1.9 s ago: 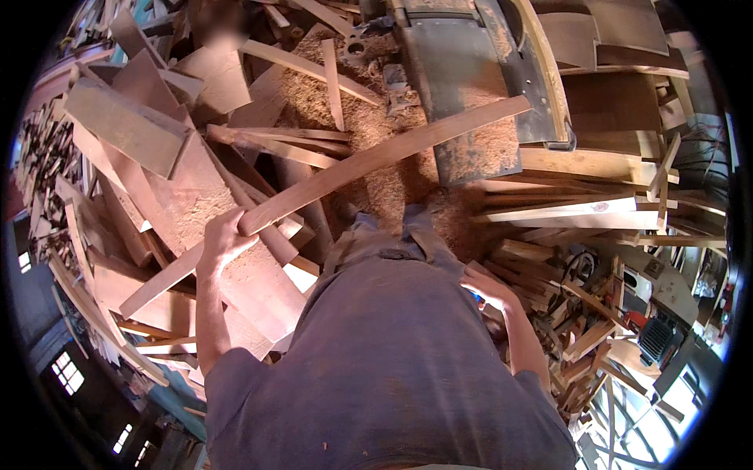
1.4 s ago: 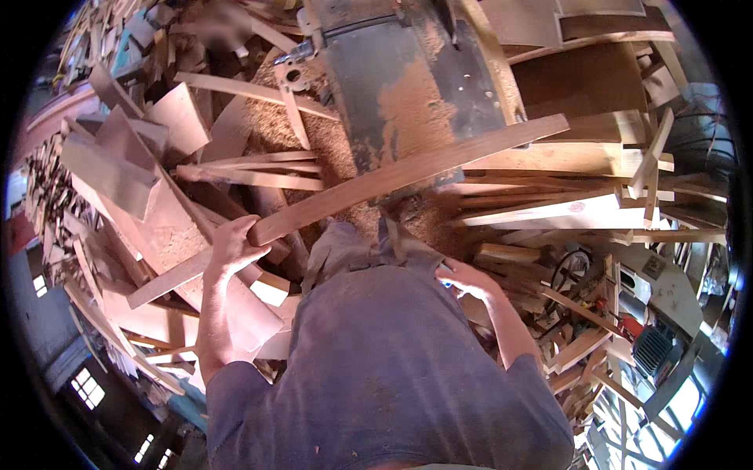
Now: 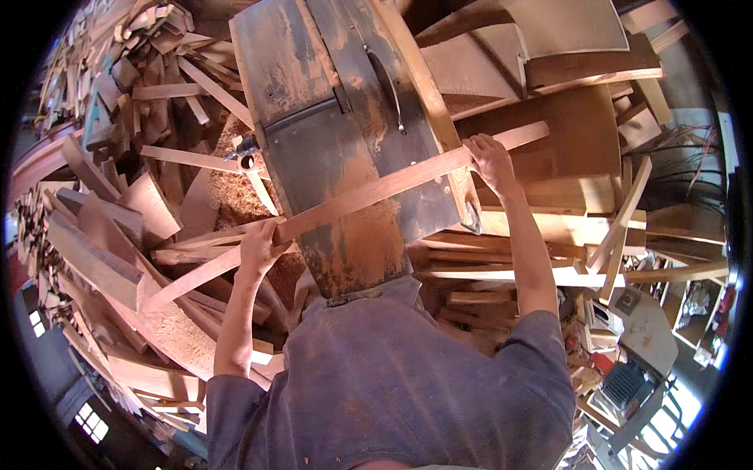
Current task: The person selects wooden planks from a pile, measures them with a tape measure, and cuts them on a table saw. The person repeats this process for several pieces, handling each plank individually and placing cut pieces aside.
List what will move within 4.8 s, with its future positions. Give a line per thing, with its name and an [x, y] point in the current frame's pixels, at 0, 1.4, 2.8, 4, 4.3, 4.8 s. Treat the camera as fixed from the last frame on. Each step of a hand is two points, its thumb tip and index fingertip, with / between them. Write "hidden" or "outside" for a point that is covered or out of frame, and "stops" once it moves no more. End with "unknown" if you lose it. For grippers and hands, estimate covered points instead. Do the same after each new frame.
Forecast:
long wooden plank, cut shorter: [353, 200] [346, 141] [337, 123] [336, 122] [332, 119] [242, 149]
left hand: [287, 243]/[277, 223] [259, 201]/[247, 183] [252, 177]/[240, 167] [253, 177]/[240, 166] [250, 175]/[238, 165] [246, 165]/[232, 156]
right hand: [472, 161]/[467, 139] [456, 108]/[450, 90] [451, 99]/[446, 83] [452, 90]/[446, 78] [451, 87]/[445, 73] [451, 85]/[458, 68]

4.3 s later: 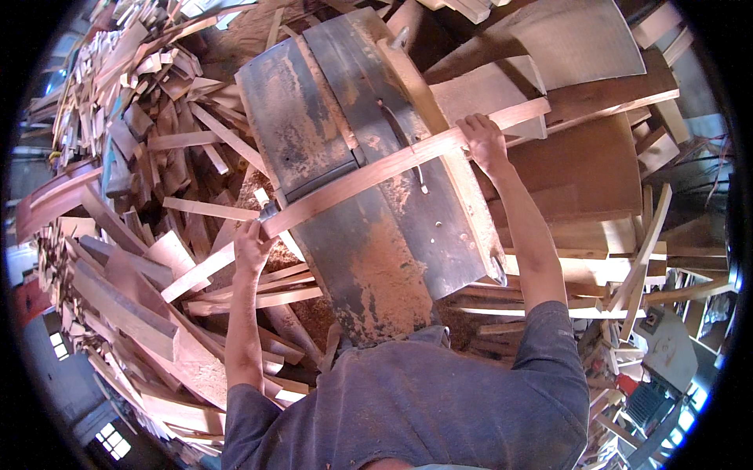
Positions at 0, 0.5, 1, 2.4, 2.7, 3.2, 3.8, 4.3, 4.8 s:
long wooden plank, cut shorter: [353, 183] [265, 217] [245, 234] [433, 218] [426, 190] [419, 179] [416, 166] [326, 177] [275, 222]
short wooden plank with dark streak: hidden [485, 130] [468, 283] [391, 308] stops
short wooden plank: hidden hidden hidden hidden hidden hidden hidden [485, 124] [547, 200]
left hand: [277, 240]/[263, 230] [271, 233]/[256, 225] [268, 284]/[251, 279] [305, 270]/[293, 254] [302, 252]/[291, 240] [302, 244]/[288, 231] [299, 235]/[286, 224] [287, 219]/[275, 209] [276, 304]/[272, 284]
right hand: [469, 136]/[462, 122] [469, 132]/[475, 113] [425, 285]/[432, 266] [517, 198]/[517, 174] [501, 172]/[499, 150] [494, 157]/[490, 137] [490, 140]/[485, 126] [486, 130]/[484, 113] [534, 216]/[545, 196]

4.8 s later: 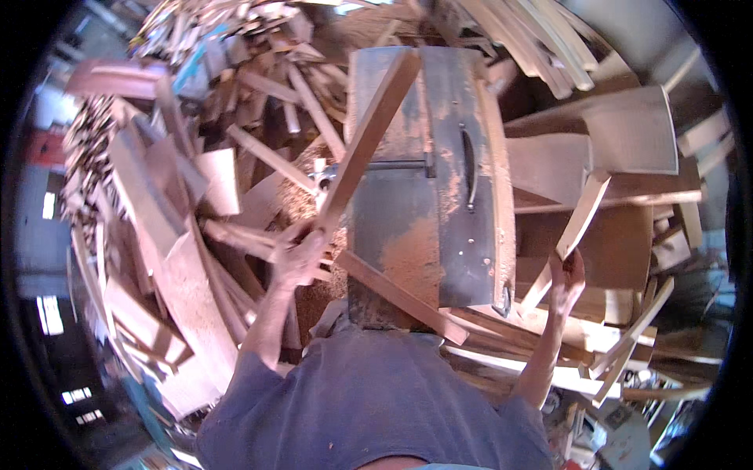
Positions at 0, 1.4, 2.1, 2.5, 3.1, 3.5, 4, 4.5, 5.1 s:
long wooden plank, cut shorter: [355, 164] [298, 312] [197, 316] [197, 318] [191, 313] [187, 308] stops
short wooden plank with dark streak: [400, 297] [400, 297] [401, 282] [393, 288] [383, 287] [359, 294] [264, 297] [268, 300] [343, 269]
short wooden plank: [568, 239] [263, 301] [179, 303] [186, 315] [181, 312] [178, 315] [178, 315] [178, 315] hidden
left hand: [316, 235]/[319, 218] [290, 319]/[297, 306] [209, 322]/[188, 314] [207, 322]/[185, 316] [203, 316]/[180, 315] [211, 306]/[195, 303] [251, 278]/[262, 271] [246, 270]/[262, 265] [271, 310]/[275, 305]
right hand: [554, 254]/[566, 242] [301, 307]/[305, 294] [411, 299]/[418, 281] [406, 277]/[391, 275] [382, 280]/[392, 274] [356, 298]/[371, 281] [288, 299]/[289, 291] [285, 302]/[282, 294] [347, 280]/[358, 264]

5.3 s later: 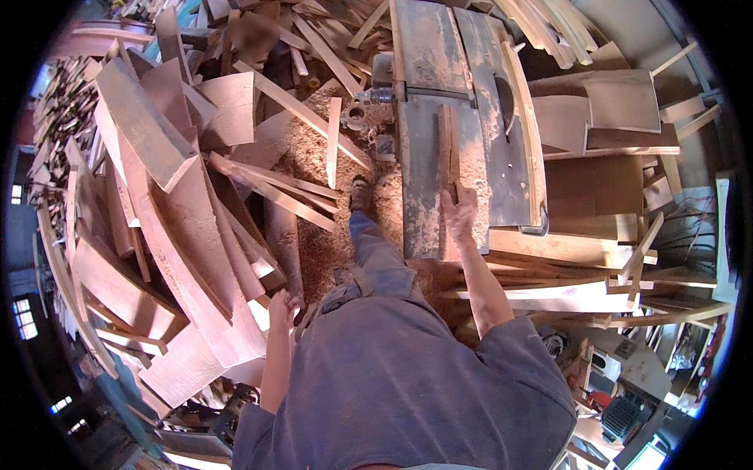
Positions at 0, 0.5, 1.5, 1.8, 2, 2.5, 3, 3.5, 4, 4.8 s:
short wooden plank with dark streak: [451, 182] [446, 179] [421, 193] [414, 170] [438, 183] [423, 164] [426, 152] [421, 131] [418, 99] [415, 51]
left hand: [285, 289]/[287, 292] [290, 308]/[290, 315] [298, 316]/[292, 324] [296, 305]/[292, 314] [302, 312]/[296, 320] [308, 307]/[302, 317] [311, 304]/[304, 313] [310, 307]/[305, 317] [310, 309]/[303, 318] [313, 314]/[309, 323]
right hand: [445, 193]/[455, 180] [441, 193]/[454, 179] [411, 208]/[425, 190] [408, 186]/[420, 169] [427, 196]/[441, 181] [419, 181]/[432, 165] [419, 169]/[432, 155] [418, 150]/[430, 137] [417, 112]/[427, 100] [416, 58]/[424, 52]

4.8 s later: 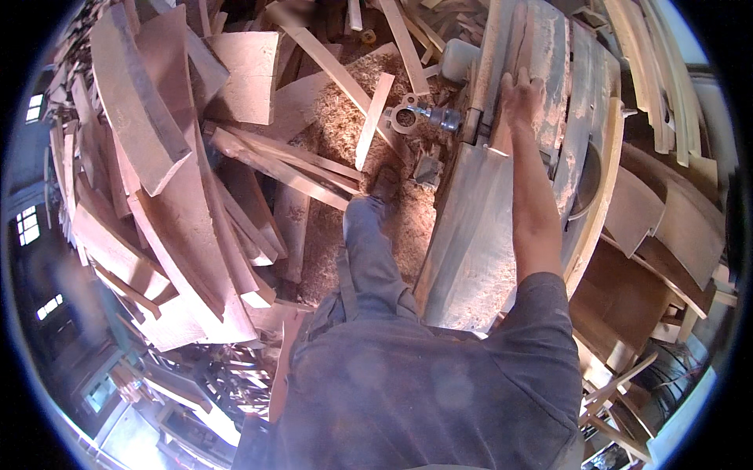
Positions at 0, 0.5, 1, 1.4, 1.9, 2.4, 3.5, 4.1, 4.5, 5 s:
short wooden plank with dark streak: [513, 76] [510, 64] [338, 221] [285, 304] [446, 257] [464, 251] [486, 181] [500, 134] [514, 88] [503, 65]
left hand: [303, 312]/[297, 317] [294, 301]/[292, 308] [302, 247]/[318, 235] [280, 294]/[289, 269] [276, 297]/[275, 303] [285, 314]/[279, 320] [295, 301]/[291, 306] [301, 302]/[296, 308] [304, 302]/[301, 308] [304, 275]/[302, 280]
right hand: [507, 75]/[520, 70] [513, 61]/[521, 59] [376, 219]/[347, 214] [307, 291]/[309, 277] [446, 260]/[455, 254] [456, 255]/[468, 242] [478, 187]/[496, 169] [499, 135]/[513, 120] [514, 86]/[525, 71] [512, 62]/[516, 52]

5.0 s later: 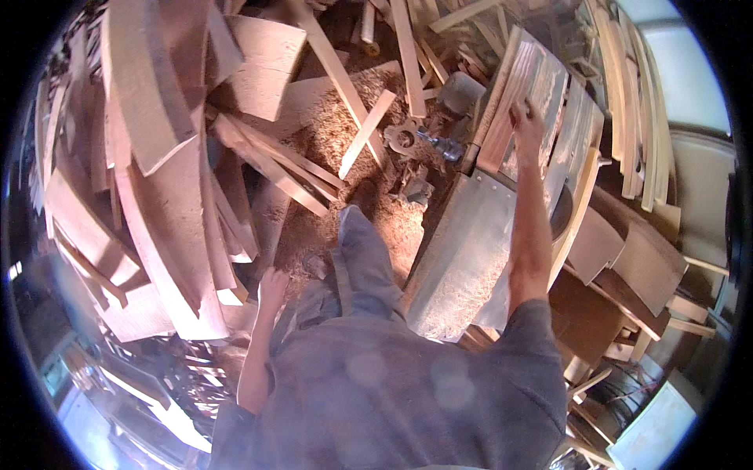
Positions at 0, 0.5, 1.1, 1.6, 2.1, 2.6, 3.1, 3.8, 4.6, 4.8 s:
long wooden plank, cut shorter: [159, 247] [159, 247] [159, 247] [159, 247] [159, 247] [159, 247] [174, 255] [269, 252] [435, 294] [410, 277]
short wooden plank with dark streak: [508, 108] [279, 232] [200, 303] [176, 301] [152, 262] stops
left hand: [285, 275]/[282, 280] [258, 279]/[272, 249] [205, 311]/[203, 292] [178, 302]/[176, 302] [157, 264]/[143, 260] [169, 268]/[153, 266] [182, 271]/[177, 257] [289, 317]/[264, 291] [263, 303]/[259, 301] [283, 298]/[275, 276]
right hand: [515, 106]/[519, 97] [308, 241]/[291, 222] [266, 271]/[263, 256] [360, 273]/[363, 259] [376, 277]/[380, 259] [377, 276]/[380, 259] [316, 284]/[316, 267] [274, 273]/[290, 230] [449, 284]/[426, 274] [425, 291]/[400, 273]

